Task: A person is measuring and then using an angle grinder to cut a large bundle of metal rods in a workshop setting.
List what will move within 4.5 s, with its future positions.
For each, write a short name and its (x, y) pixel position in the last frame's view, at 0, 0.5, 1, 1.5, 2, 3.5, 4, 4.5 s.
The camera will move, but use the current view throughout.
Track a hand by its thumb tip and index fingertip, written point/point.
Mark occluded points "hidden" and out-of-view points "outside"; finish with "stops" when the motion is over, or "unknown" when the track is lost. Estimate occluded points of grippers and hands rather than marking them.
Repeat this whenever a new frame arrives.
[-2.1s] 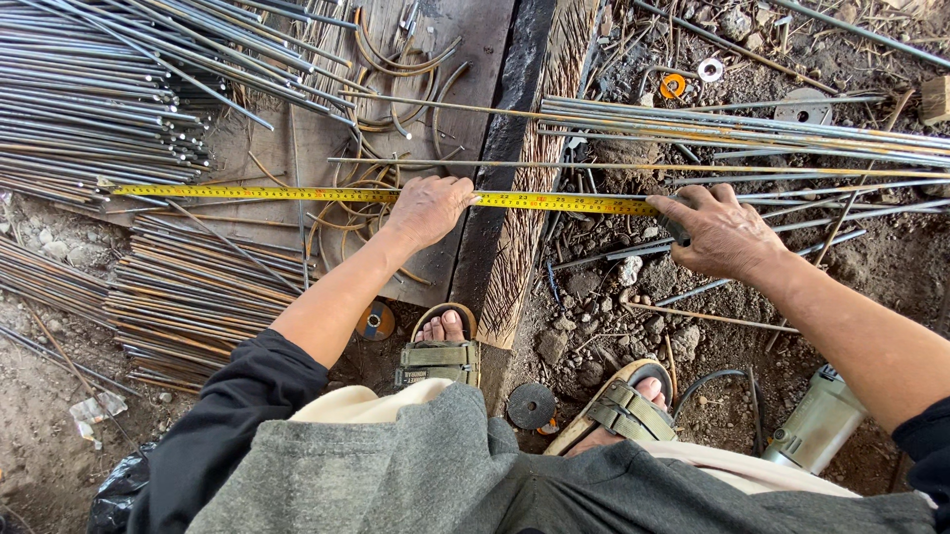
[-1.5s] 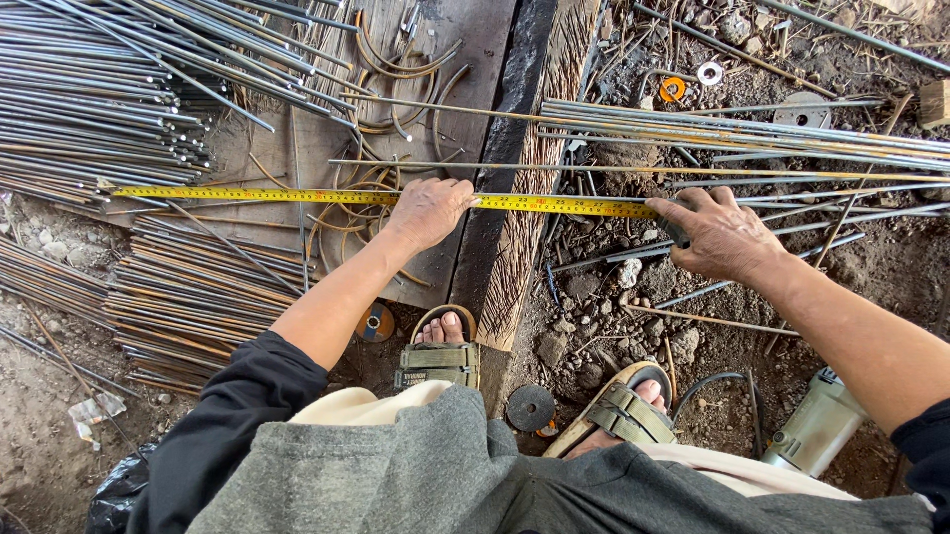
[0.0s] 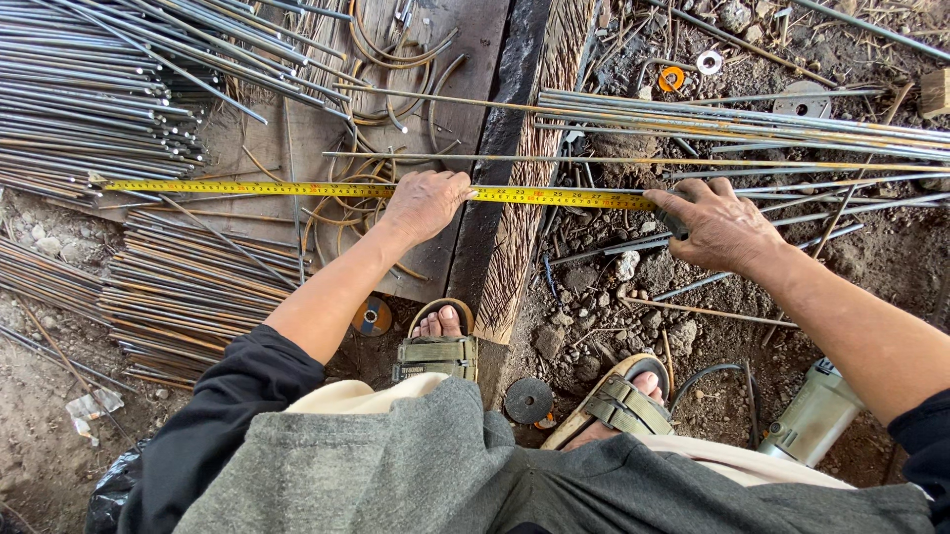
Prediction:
yellow tape measure: (672, 217) (672, 217) (673, 216) (670, 218) (673, 207) hidden hidden outside
rusty metal rod: hidden hidden hidden hidden hidden hidden outside (24, 213)
left hand: (473, 197)/(460, 205) (473, 197)/(459, 205) (473, 199)/(459, 206) (469, 200)/(459, 200) (329, 269)/(334, 267) (105, 286)/(105, 296) (41, 297)/(22, 289) (247, 242)/(239, 234)

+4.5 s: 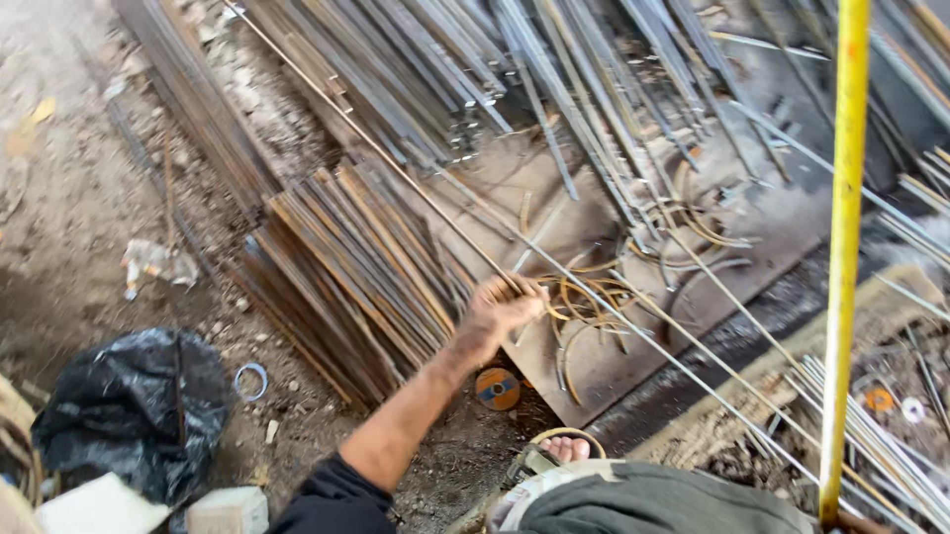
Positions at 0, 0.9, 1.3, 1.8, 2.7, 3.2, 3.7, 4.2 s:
yellow tape measure: (843, 260) outside outside outside outside outside stops
rusty metal rod: (378, 151) (599, 257) (605, 267) (616, 280) (633, 285) (635, 291) (630, 290) (623, 280)
left hand: (540, 316)/(542, 307) (695, 474)/(691, 466) (699, 465)/(694, 460) (713, 478)/(720, 471) (704, 452)/(709, 449) (714, 454)/(721, 447) (715, 453)/(721, 449) (708, 461)/(707, 452)
right hand: outside/(886, 476) outside outside outside outside outside outside outside

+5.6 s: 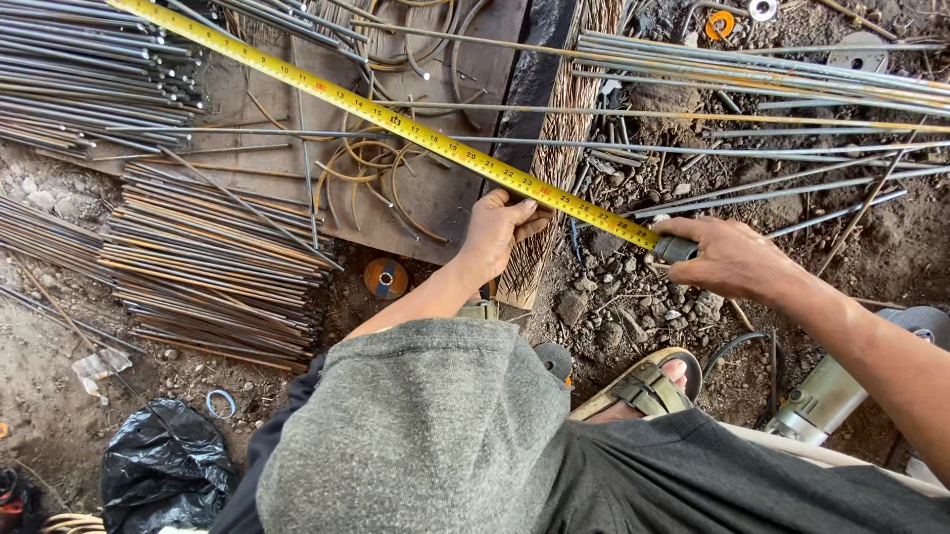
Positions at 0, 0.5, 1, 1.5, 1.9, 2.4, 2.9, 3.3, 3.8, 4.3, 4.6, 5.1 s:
yellow tape measure: (675, 249) (670, 250) (672, 248) (673, 250) (673, 249) (673, 249) (675, 249) (684, 214) (678, 178) (672, 199) (667, 205) (709, 180)
rusty metal rod: (334, 101) (337, 102) (327, 97) (331, 100) (331, 103) (328, 102) (328, 102) (216, 145) (208, 306) hidden hidden hidden
left hand: (537, 212)/(538, 202) (536, 212)/(535, 204) (536, 212)/(534, 204) (536, 212)/(533, 202) (537, 209)/(530, 199) (538, 209)/(529, 200) (539, 213)/(528, 204) (491, 251)/(479, 244) (355, 251)/(358, 244) (201, 175)/(250, 173) (236, 159)/(269, 144) (270, 145)/(297, 164)
right hand: (676, 278)/(650, 240) (670, 281)/(645, 238) (674, 280)/(647, 239) (672, 279)/(649, 236) (680, 278)/(650, 231) (679, 279)/(651, 230) (683, 283)/(653, 235) (692, 246)/(654, 200) (692, 214)/(668, 160) (694, 227)/(668, 185) (690, 230)/(661, 189) (731, 203)/(701, 158)

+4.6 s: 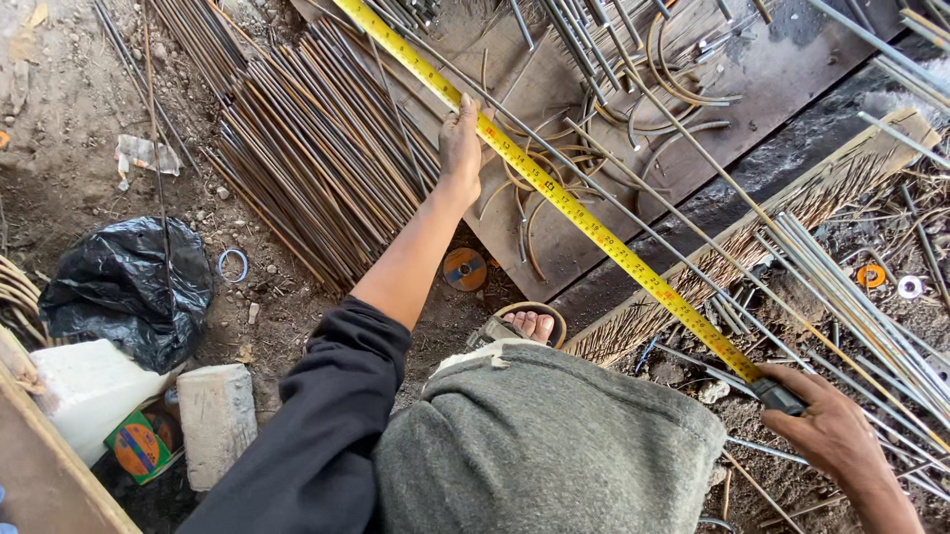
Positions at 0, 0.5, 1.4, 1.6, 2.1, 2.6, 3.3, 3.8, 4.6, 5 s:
yellow tape measure: (778, 398) (821, 401) (828, 382) (828, 384) (822, 383) (810, 396) (705, 480) stops
angle grinder: outside outside outside outside outside outside outside outside (820, 411) (771, 376)
gray steel rod: (542, 144) (549, 146) (540, 120) (542, 125) (553, 132) (572, 153) (602, 174) (578, 157) (606, 173) (593, 169)
left hand: (463, 106)/(484, 108) (490, 111)/(495, 140) (659, 218)/(631, 229) (681, 261)/(653, 257) (711, 286)/(693, 270) (725, 296)/(686, 278) (720, 292)/(682, 275) (721, 294)/(690, 274) (633, 404)/(611, 413) (652, 244)/(655, 221)
right hand: (768, 423)/(761, 372) (810, 425)/(805, 371) (809, 406)/(800, 355) (809, 407)/(801, 355) (799, 404)/(799, 358) (793, 417)/(785, 377) outside outside/(876, 511) (694, 379)/(763, 397) (633, 364)/(696, 351)

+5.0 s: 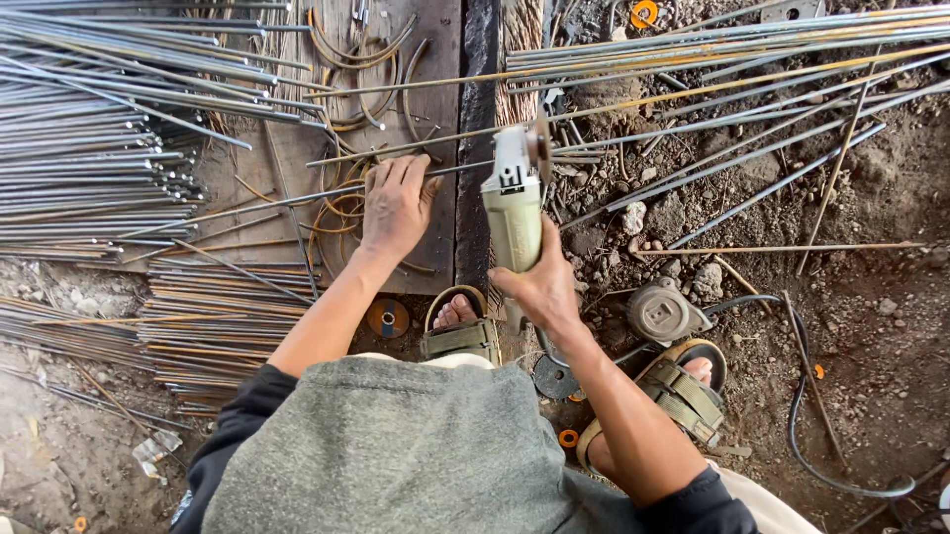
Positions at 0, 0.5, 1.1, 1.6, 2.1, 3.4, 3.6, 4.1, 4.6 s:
yellow tape measure: (661, 313) (661, 313) (661, 313) (661, 313) (661, 313) (661, 313) (661, 313) (661, 313) (666, 243)
angle grinder: (515, 215) (507, 211) (506, 205) (504, 205) (502, 204) (880, 170) (908, 190) (880, 196) (880, 196)
gray steel rod: (319, 194) (324, 194) (320, 195) (324, 197) (331, 201) (359, 187) (368, 188) (349, 192) (350, 138)
left hand: (439, 186)/(428, 167) (448, 181)/(435, 188) (442, 180)/(436, 190) (442, 185)/(437, 189) (447, 182)/(440, 191) (465, 201)/(457, 200) (360, 192)/(382, 199) (336, 197)/(343, 200) (355, 146)/(355, 136)
right hand: (494, 285)/(542, 223) (492, 278)/(533, 219) (489, 271)/(530, 209) (484, 270)/(528, 211) (483, 271)/(526, 210) (808, 229)/(909, 202) (840, 235)/(949, 227) (760, 226)/(828, 194) (623, 298)/(673, 225)

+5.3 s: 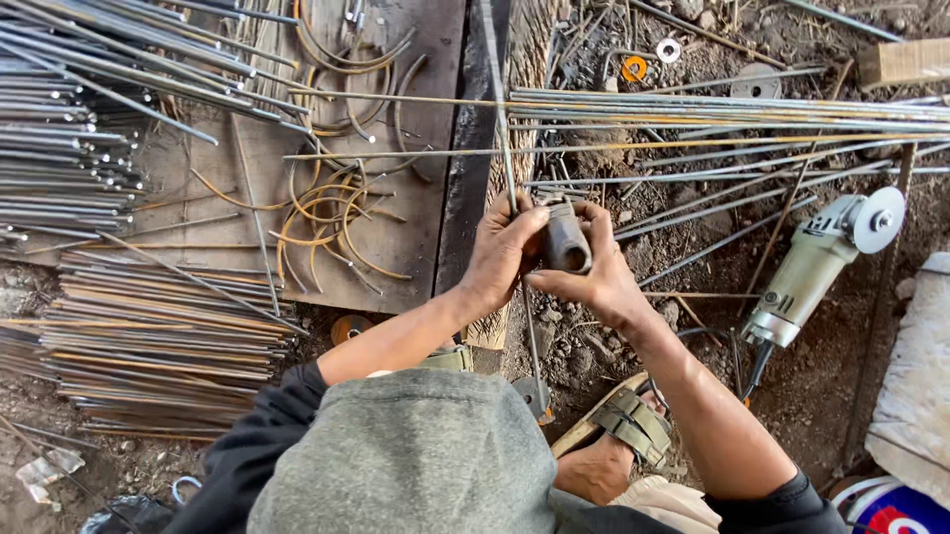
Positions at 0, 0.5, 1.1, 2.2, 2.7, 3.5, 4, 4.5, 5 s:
yellow tape measure: (564, 237) (557, 270) (597, 214) (583, 294) (574, 301) (596, 292) (629, 293) (842, 369) (816, 393)
gray steel rod: (508, 171) (497, 171) (466, 143) hidden hidden hidden hidden hidden hidden
left hand: (554, 216)/(537, 221) (533, 237)/(527, 242) (488, 214)/(505, 206) unknown
right hand: (526, 294)/(570, 216) (564, 324)/(553, 242) (574, 225)/(567, 164) (583, 339)/(564, 264) (578, 345)/(553, 275) (593, 318)/(571, 255) (624, 315)/(610, 256) (823, 390)/(879, 317) (790, 378)/(850, 389)

